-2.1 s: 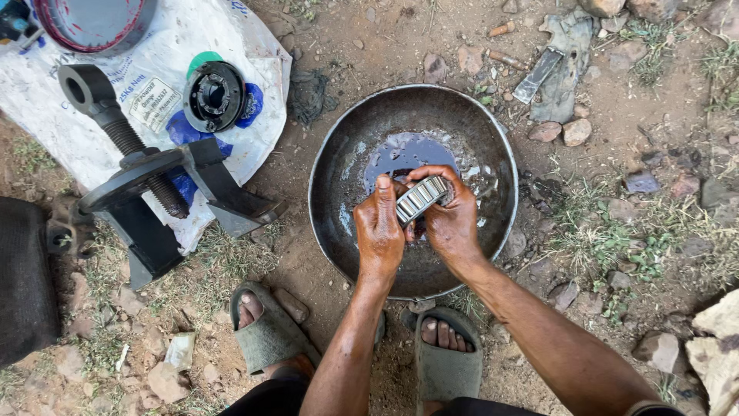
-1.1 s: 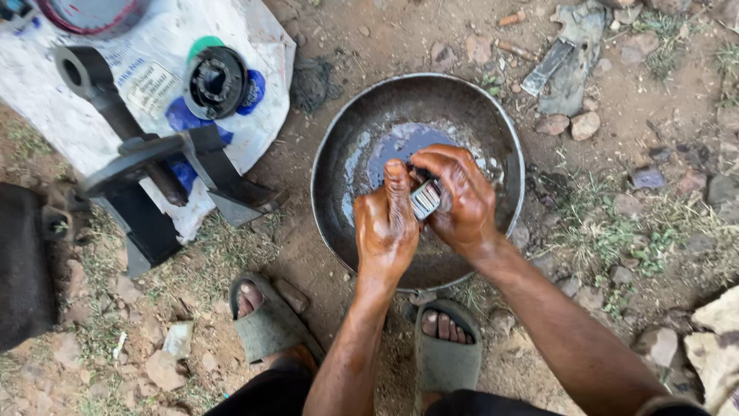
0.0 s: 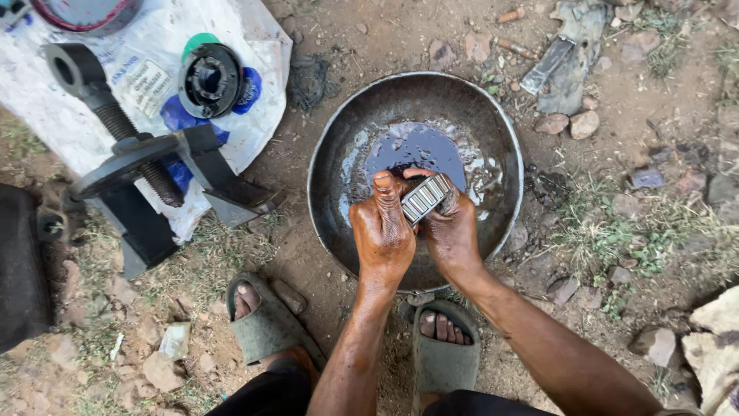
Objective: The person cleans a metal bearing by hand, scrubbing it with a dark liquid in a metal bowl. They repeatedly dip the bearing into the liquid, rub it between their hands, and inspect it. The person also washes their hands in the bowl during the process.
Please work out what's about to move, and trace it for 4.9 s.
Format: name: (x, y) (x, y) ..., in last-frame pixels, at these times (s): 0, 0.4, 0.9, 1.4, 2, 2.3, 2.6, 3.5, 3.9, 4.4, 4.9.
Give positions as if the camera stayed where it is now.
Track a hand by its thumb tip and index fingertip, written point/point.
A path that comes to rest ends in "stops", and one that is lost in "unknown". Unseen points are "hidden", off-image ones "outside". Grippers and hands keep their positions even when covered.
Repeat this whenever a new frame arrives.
metal roller bearing: (425, 198) (418, 201) (419, 200) (419, 198) (417, 206) (424, 200) (414, 201) (409, 202) (410, 206) (426, 211) (416, 215)
small dark soaked rag: hidden hidden hidden (401, 173) (407, 179) (415, 184) (424, 190) (449, 206) (452, 200) (458, 190) (425, 225)
left hand: (384, 179)/(417, 191) (397, 174)/(416, 199) (412, 177)/(418, 206) (390, 182)/(414, 193) (406, 188)/(407, 172) (392, 192)/(424, 194) (390, 170)/(418, 215) (362, 179)/(392, 196) (368, 190)/(410, 176) (379, 180)/(425, 165) (376, 188)/(413, 182)
right hand: (406, 201)/(409, 171) (429, 185)/(411, 166) (412, 179)/(406, 164) (423, 192)/(413, 163) (421, 187)/(411, 164) (407, 192)/(402, 177) (423, 194)/(409, 168) (464, 170)/(429, 171) (418, 214)/(415, 193) (456, 197)/(493, 144) (420, 263)/(402, 252)

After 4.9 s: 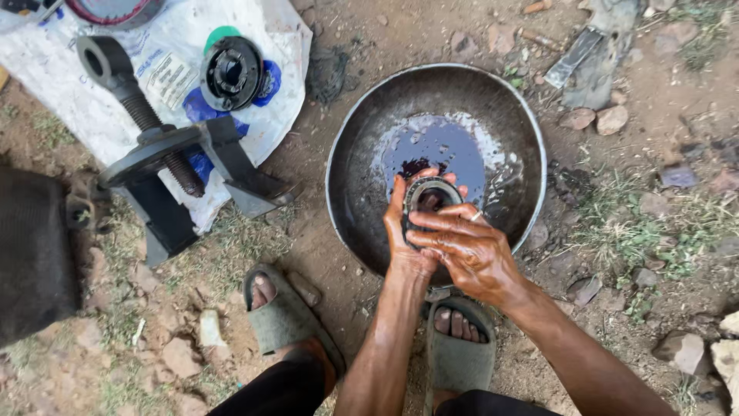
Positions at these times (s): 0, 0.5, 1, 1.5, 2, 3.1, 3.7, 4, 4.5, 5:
metal roller bearing: (432, 209) (428, 212) (441, 210) (440, 210) (430, 210) (399, 206) (384, 205) stops
small dark soaked rag: (442, 218) (416, 246) (456, 191) (510, 213) (512, 207) (460, 157) (446, 160) (426, 181) (420, 171) hidden
left hand: (392, 181)/(429, 175) (388, 179)/(433, 175) (394, 177)/(441, 171) (388, 182)/(440, 162) (387, 181)/(431, 162) (361, 180)/(395, 163) (347, 182)/(379, 165) stops
right hand: (434, 256)/(417, 245) (435, 257)/(415, 260) (461, 206)/(447, 195) (543, 181)/(518, 178) (505, 199)/(511, 185) (454, 134)/(450, 142) (458, 165)/(443, 133) (459, 195)/(429, 182) (442, 191)/(418, 176) (416, 193)/(388, 163)

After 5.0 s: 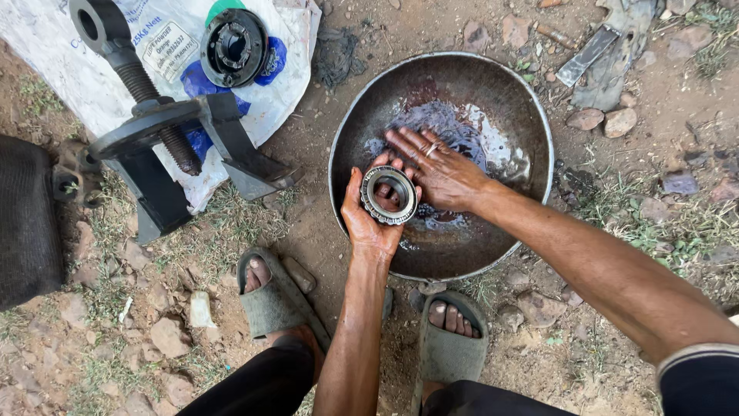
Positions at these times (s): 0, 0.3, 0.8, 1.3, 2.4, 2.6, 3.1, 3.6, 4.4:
metal roller bearing: (388, 195) (386, 202) (389, 203) (395, 193) (443, 195) (445, 197) (454, 191) (452, 186) (426, 184)
small dark soaked rag: hidden hidden hidden (460, 172) (453, 149) (455, 141) (459, 166) (462, 169) (472, 169)
left hand: (351, 173)/(383, 159) (354, 176)/(382, 168) (353, 174)/(384, 164) (353, 175)/(387, 155) (396, 169)/(437, 153) (396, 167)/(439, 160) (404, 161)/(449, 155) (405, 156)/(452, 138) (406, 143)/(427, 146)
right hand: (419, 186)/(393, 154) (410, 176)/(395, 135) (415, 182)/(389, 156) (449, 148)/(438, 143) (448, 172)/(423, 159) (429, 170)/(444, 165) (407, 125)/(455, 172) (410, 107)/(458, 156) (457, 168)/(470, 167)

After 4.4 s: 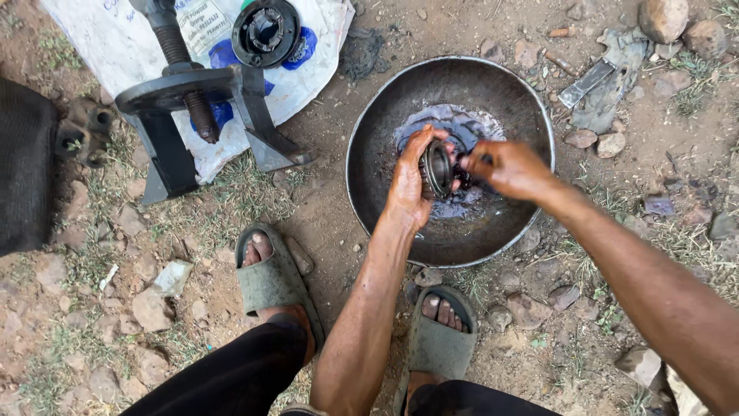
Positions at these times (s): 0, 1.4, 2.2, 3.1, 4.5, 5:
metal roller bearing: (438, 169) (453, 170) (452, 164) (450, 157) (469, 154) (460, 151)
left hand: (425, 128)/(441, 135) (438, 109)/(459, 156) (445, 104)/(460, 151) (449, 104)/(461, 156) (474, 95)/(484, 147) (471, 95)/(480, 143)
right hand: (463, 162)/(474, 164) (437, 207)/(437, 148) (437, 186)/(461, 133) (427, 190)/(467, 129) (445, 189)/(481, 131) (439, 173)/(475, 123)

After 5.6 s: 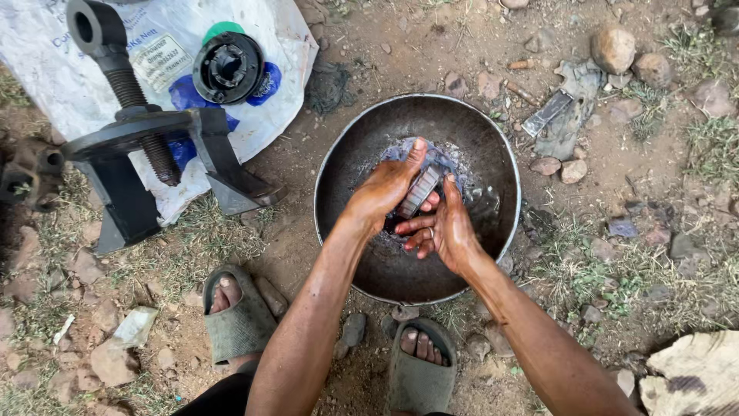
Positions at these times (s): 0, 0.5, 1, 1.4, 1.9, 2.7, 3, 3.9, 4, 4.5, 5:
metal roller bearing: (419, 192) (420, 193) (419, 193) (419, 201) (416, 205) (416, 200) (417, 208) (422, 197) (418, 206) (420, 200) (419, 195)
right hand: (445, 183)/(414, 196) (422, 190)/(432, 187) (447, 181)/(420, 207) (393, 226)/(424, 173) (394, 234)/(427, 183) (447, 181)/(425, 187) (401, 217)/(443, 166) (394, 229)/(440, 171) (401, 210)/(443, 157) (401, 216)/(436, 174) (435, 185)/(430, 180)

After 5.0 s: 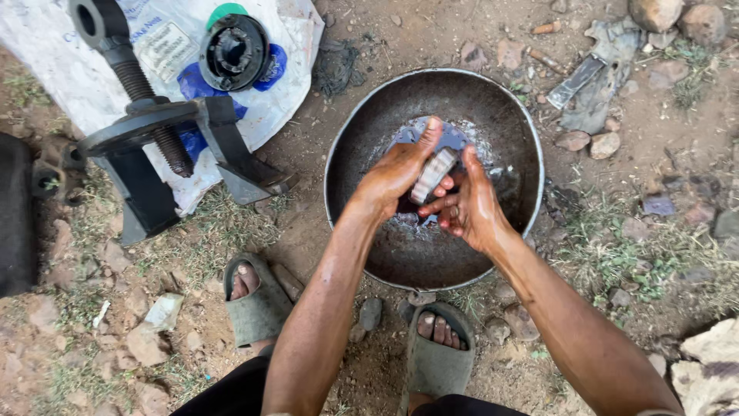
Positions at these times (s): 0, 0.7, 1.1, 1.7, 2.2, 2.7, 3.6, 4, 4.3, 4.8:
left hand: (435, 124)/(448, 175) (436, 119)/(450, 171) (440, 127)/(456, 169) (442, 124)/(451, 172) (445, 129)/(458, 175) (451, 127)/(458, 177) (454, 125)/(463, 176) (447, 120)/(464, 171) (449, 126)/(459, 176) (443, 124)/(459, 175)
right hand: (452, 163)/(448, 157) (456, 176)/(450, 171) (423, 198)/(451, 153) (430, 172)/(449, 153) (415, 205)/(458, 148) (419, 185)/(455, 154) (433, 181)/(463, 150) (422, 193)/(470, 144) (457, 149)/(440, 166) (485, 154)/(455, 188)

